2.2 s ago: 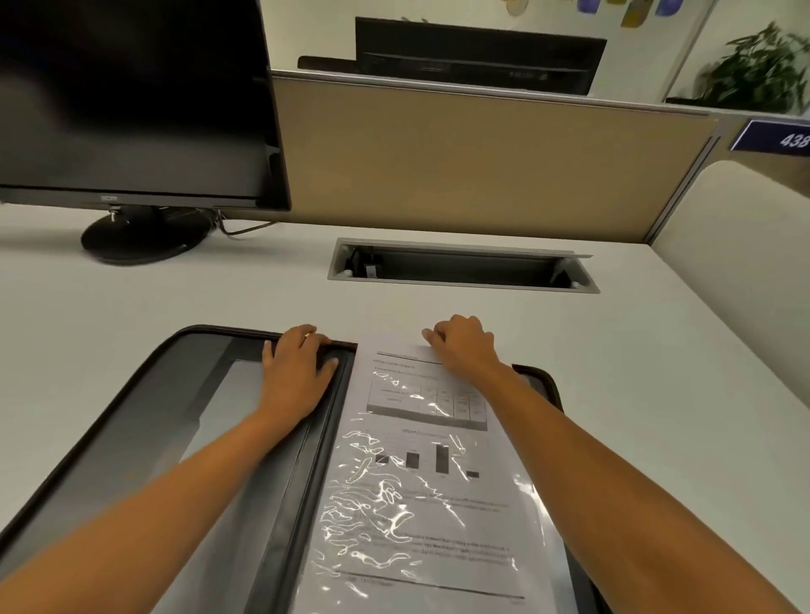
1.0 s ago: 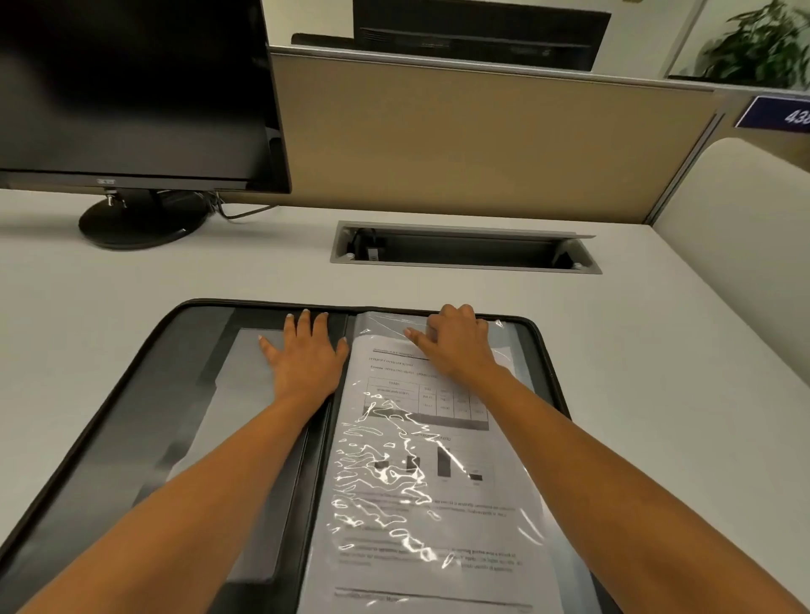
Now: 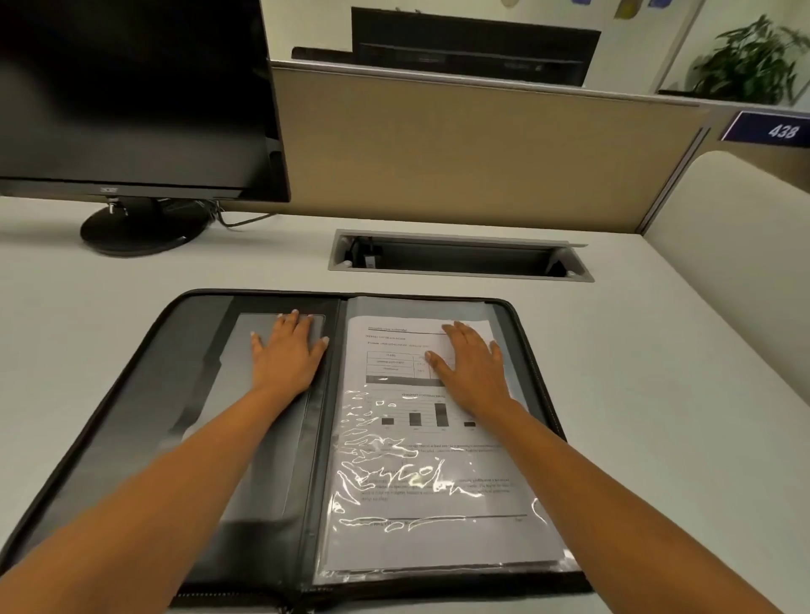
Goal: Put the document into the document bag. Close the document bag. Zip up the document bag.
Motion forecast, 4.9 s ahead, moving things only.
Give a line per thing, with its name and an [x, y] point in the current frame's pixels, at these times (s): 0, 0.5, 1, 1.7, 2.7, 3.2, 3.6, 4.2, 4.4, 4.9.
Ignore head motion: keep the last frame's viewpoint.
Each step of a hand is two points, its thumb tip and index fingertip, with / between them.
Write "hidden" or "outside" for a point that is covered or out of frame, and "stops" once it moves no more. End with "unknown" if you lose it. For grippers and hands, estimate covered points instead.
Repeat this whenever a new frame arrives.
blue and black zippered document bag: [329, 424] [331, 421] [329, 431] [315, 455] [466, 457] [456, 449] [452, 439] [451, 401] stops
printed paper document: [430, 424] [430, 420] [429, 426] [433, 440] [489, 553] hidden hidden hidden hidden hidden
left hand: [323, 335]/[308, 313] [239, 405]/[212, 377] [129, 463]/[80, 446] [25, 342]/[18, 360] [370, 472]/[370, 450] [314, 539]/[322, 528] [307, 528]/[309, 538] [309, 535]/[305, 548] [307, 533]/[302, 549] [309, 532]/[295, 561]
right hand: [430, 350]/[445, 322] [492, 411]/[506, 383] [515, 459]/[545, 430] [508, 450]/[519, 435] [573, 467]/[607, 408] [539, 555]/[555, 489] [512, 558]/[530, 475] [501, 494]/[517, 447] [477, 503]/[491, 473] [317, 565]/[336, 529]

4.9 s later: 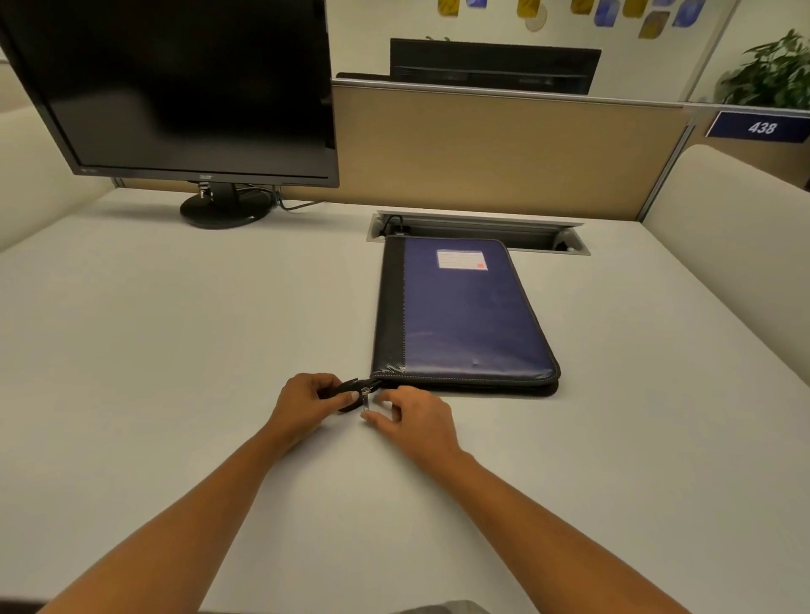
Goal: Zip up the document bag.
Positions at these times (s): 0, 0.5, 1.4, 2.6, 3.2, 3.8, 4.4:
blue and black zippered document bag: [458, 309] [458, 310] [453, 312] [446, 313] [440, 314] [431, 316] [422, 318]
left hand: [356, 394]/[347, 406] [356, 393]/[347, 407] [343, 388]/[331, 402] [330, 382]/[317, 398] [319, 370]/[318, 353] [470, 391]/[474, 356] [443, 393]/[453, 362]
right hand: [363, 407]/[374, 396] [370, 394]/[378, 406] [404, 381]/[404, 406] [519, 394]/[515, 415] [510, 395]/[518, 428] [480, 407]/[483, 428] [492, 403]/[507, 426]

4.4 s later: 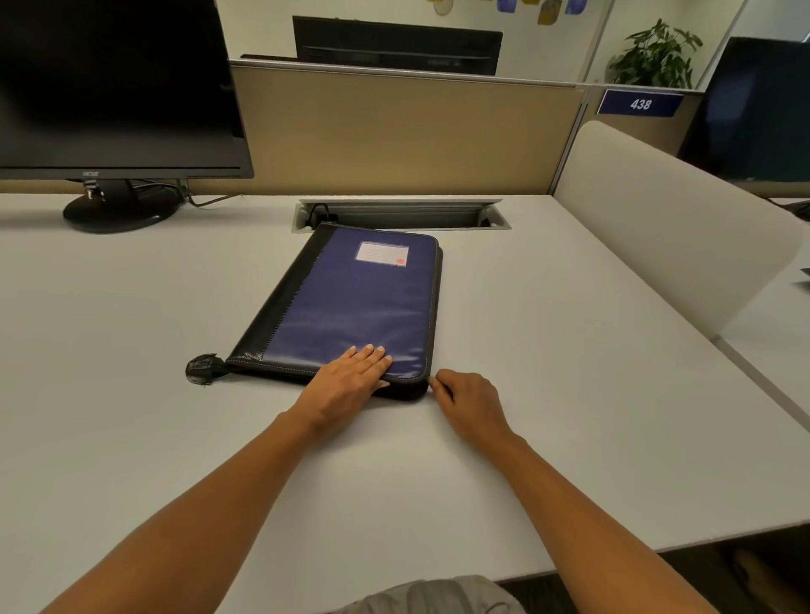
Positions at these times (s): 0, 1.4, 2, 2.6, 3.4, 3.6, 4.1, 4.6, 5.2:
left hand: [384, 375]/[391, 344] [404, 383]/[402, 347] [405, 381]/[401, 346] [407, 381]/[402, 344] [410, 379]/[403, 347] [410, 378]/[403, 347] [409, 376]/[402, 343] [353, 378]/[357, 356] [352, 377]/[355, 353]
right hand: [432, 378]/[448, 397] [425, 362]/[426, 364] [427, 358]/[430, 360] [426, 365]/[427, 371] [431, 359]/[433, 365] [432, 359]/[434, 364] [427, 358]/[431, 366] [377, 374]/[387, 385] [382, 367]/[390, 378]

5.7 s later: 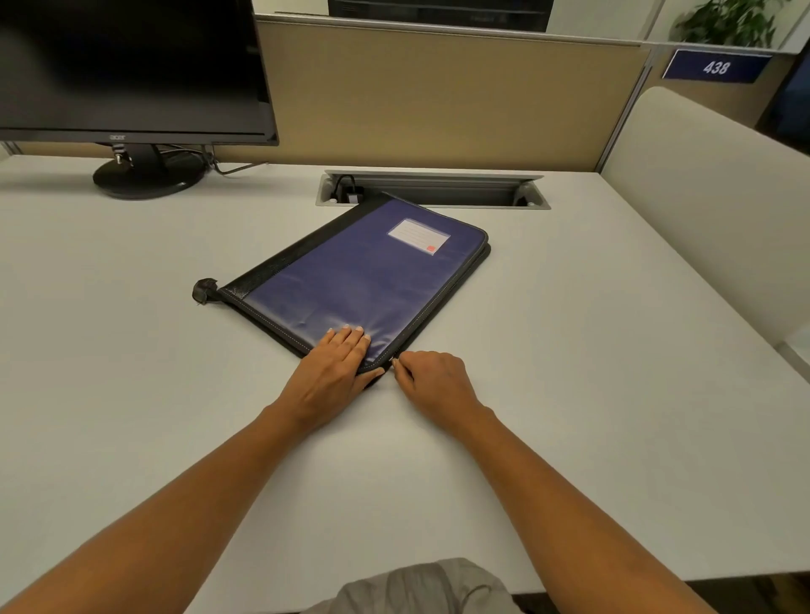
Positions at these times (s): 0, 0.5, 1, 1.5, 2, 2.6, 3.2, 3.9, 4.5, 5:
left hand: [390, 362]/[363, 344] [377, 365]/[366, 328] [376, 362]/[368, 324] [389, 359]/[364, 340] [384, 349]/[359, 347] [383, 349]/[359, 346] [381, 360]/[346, 359] [387, 352]/[353, 365] [386, 350]/[354, 362] [372, 345]/[357, 338]
right hand: [397, 356]/[407, 376] [394, 355]/[407, 376] [397, 350]/[408, 371] [398, 351]/[410, 375] [396, 357]/[408, 376] [391, 363]/[401, 378] [391, 359]/[405, 376] [394, 353]/[409, 372] [397, 343]/[410, 364] [396, 343]/[391, 340]

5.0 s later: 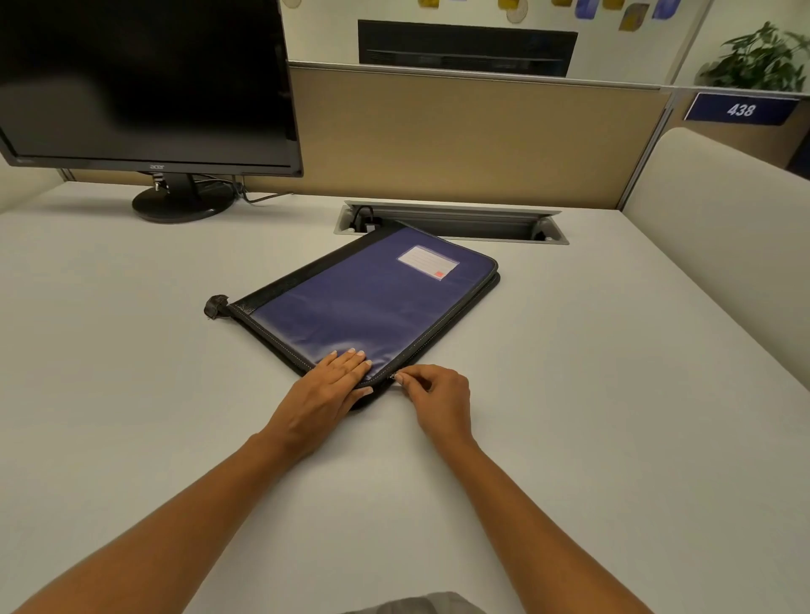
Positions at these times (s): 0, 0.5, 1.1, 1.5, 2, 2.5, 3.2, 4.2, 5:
left hand: [373, 373]/[360, 365] [366, 366]/[356, 357] [362, 370]/[350, 363] [374, 384]/[356, 381] [387, 375]/[379, 336] [376, 377]/[373, 340] [366, 381]/[366, 346] [367, 368]/[347, 372] [363, 366]/[347, 369]
right hand: [400, 373]/[395, 369] [385, 376]/[379, 374] [402, 361]/[400, 361] [400, 372]/[403, 376] [396, 369]/[404, 388] [394, 369]/[401, 381] [400, 363]/[409, 378] [374, 383]/[383, 401] [395, 370]/[406, 389]

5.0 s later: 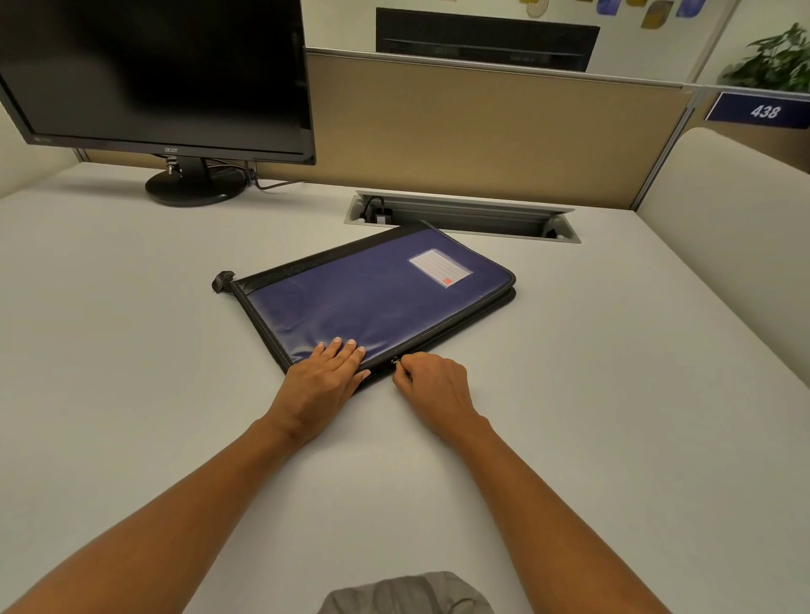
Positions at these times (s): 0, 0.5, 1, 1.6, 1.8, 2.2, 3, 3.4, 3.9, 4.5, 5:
blue and black zippered document bag: [372, 300] [371, 300] [371, 299] [371, 298] [371, 298] [370, 295] [364, 301] [360, 307] [363, 304] [359, 292] [350, 292]
left hand: [370, 355]/[353, 358] [370, 354]/[353, 357] [370, 352]/[353, 356] [367, 353]/[352, 356] [366, 353]/[351, 355] [361, 339]/[345, 346] [327, 362]/[311, 362] [334, 400]/[342, 356] [346, 370]/[343, 331] [319, 351]/[321, 326] [306, 315]/[308, 313]
right hand: [400, 360]/[411, 380] [393, 363]/[402, 383] [378, 373]/[387, 390] [355, 385]/[362, 394] [353, 385]/[361, 397] [362, 368]/[375, 386] [370, 363]/[385, 382] [362, 373]/[371, 393] [364, 361]/[372, 384] [361, 338]/[371, 353] [436, 318]/[442, 340]

